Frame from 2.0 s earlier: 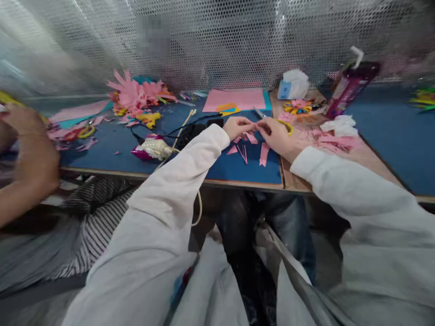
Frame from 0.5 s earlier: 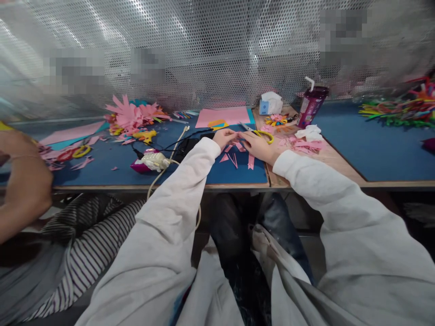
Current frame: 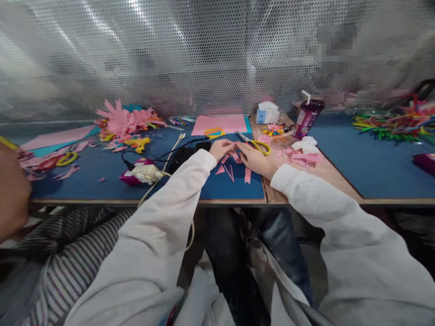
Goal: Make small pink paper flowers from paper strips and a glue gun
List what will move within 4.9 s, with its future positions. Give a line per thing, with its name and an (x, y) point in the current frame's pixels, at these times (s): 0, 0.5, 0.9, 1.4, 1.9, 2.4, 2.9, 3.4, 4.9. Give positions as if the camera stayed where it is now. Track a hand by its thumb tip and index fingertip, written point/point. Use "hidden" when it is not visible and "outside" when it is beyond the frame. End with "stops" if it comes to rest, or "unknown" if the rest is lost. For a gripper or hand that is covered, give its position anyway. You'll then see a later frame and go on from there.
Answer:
left hand: (236, 145)/(234, 146) (237, 144)/(235, 147) (237, 146)/(235, 148) (236, 147)/(235, 150) (236, 146)/(234, 151) (238, 149)/(235, 155) stops
right hand: (240, 154)/(234, 144) (242, 155)/(234, 144) (241, 153)/(233, 144) (240, 158)/(232, 141) (239, 160)/(232, 140) (240, 154)/(239, 153) stops

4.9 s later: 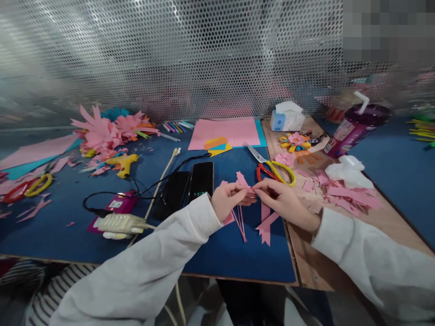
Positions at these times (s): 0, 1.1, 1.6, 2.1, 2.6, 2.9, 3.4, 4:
right hand: (257, 190)/(253, 192) (256, 192)/(256, 196) (258, 191)/(255, 195) (257, 195)/(255, 196) (258, 199)/(255, 196) (258, 201)/(251, 195) (258, 195)/(254, 195) (259, 200)/(253, 194)

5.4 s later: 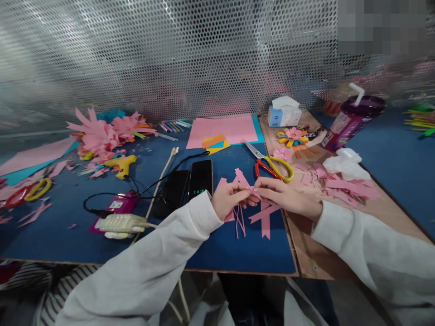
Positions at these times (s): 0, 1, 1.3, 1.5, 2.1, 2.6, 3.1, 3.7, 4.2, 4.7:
left hand: (255, 192)/(251, 195) (257, 192)/(249, 196) (256, 192)/(249, 197) (258, 194)/(250, 200) (252, 183)/(252, 199) (256, 188)/(255, 195) (257, 190)/(254, 198) (254, 188)/(252, 194) stops
right hand: (253, 190)/(257, 197) (252, 193)/(256, 201) (252, 193)/(257, 202) (253, 195)/(258, 204) (257, 192)/(260, 199) (260, 197)/(254, 196) (298, 288)/(287, 293) (259, 201)/(256, 199) (256, 197)/(255, 195) (254, 189)/(253, 193)

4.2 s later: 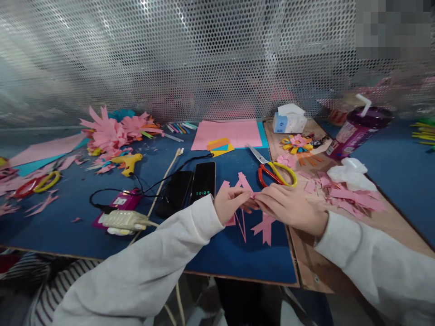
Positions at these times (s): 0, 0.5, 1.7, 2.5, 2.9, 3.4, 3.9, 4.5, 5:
left hand: (255, 193)/(256, 199) (255, 193)/(256, 199) (254, 193)/(258, 196) (256, 194)/(254, 198) (256, 196)/(253, 200) (257, 196)/(253, 199) (255, 196)/(254, 199) (256, 194)/(259, 192) (253, 189)/(257, 188)
right hand: (259, 202)/(258, 200) (257, 193)/(256, 198) (259, 191)/(260, 192) (257, 194)/(260, 201) (255, 197)/(259, 202) (255, 197)/(259, 202) (255, 195)/(255, 197) stops

